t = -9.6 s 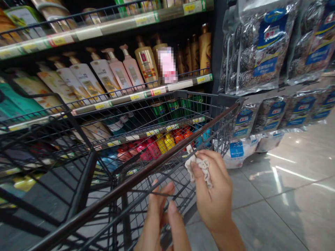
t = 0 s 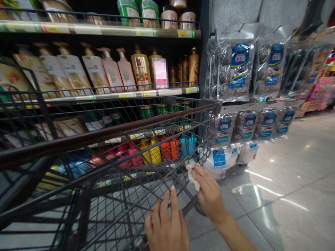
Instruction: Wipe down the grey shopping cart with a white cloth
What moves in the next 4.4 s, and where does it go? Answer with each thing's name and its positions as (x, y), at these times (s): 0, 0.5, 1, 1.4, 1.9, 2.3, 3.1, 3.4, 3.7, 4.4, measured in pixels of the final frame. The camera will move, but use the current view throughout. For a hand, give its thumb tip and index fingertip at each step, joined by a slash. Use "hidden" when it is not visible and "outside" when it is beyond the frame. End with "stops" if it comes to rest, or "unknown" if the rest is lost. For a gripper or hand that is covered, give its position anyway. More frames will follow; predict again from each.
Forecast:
crumpled white cloth: (192, 174) (213, 150) (200, 165) (188, 188) (202, 171) (198, 176) (200, 174) (214, 157) (207, 161) (201, 172)
left hand: (175, 209)/(174, 188) (177, 206)/(173, 187) (177, 209)/(172, 187) (172, 207)/(170, 187) (173, 207)/(173, 187) (171, 203)/(172, 187) stops
right hand: (202, 183)/(190, 171) (214, 158)/(213, 146) (198, 172)/(197, 159) (179, 200)/(179, 191) (203, 175)/(199, 166) (198, 177)/(196, 169) (202, 175)/(200, 173) (213, 159)/(215, 151) (205, 172)/(210, 151) (201, 178)/(204, 160)

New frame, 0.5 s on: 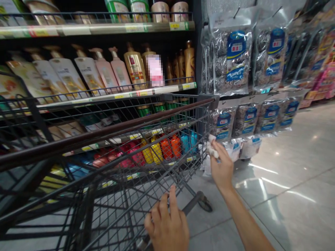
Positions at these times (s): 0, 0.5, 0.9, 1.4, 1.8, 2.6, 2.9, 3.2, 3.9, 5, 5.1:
crumpled white cloth: (212, 147) (199, 163) (187, 187) (201, 169) (197, 174) (199, 172) (213, 154) (206, 159) (200, 170) (202, 169) (197, 170)
left hand: (176, 205)/(171, 187) (177, 207)/(171, 186) (171, 206)/(169, 186) (172, 206)/(171, 186) (170, 202)/(170, 187) (170, 201)/(171, 187) (170, 201)/(171, 187) (170, 202)/(171, 186) (170, 201)/(171, 185) (166, 226)/(171, 198) (166, 228)/(170, 201)
right hand: (213, 155)/(212, 143) (197, 170)/(195, 157) (179, 199)/(177, 190) (202, 173)/(198, 164) (197, 176)/(194, 168) (201, 172)/(198, 171) (213, 156)/(214, 148) (204, 169)/(209, 149) (200, 176)/(203, 158) (202, 179)/(204, 158) (199, 178)/(197, 158)

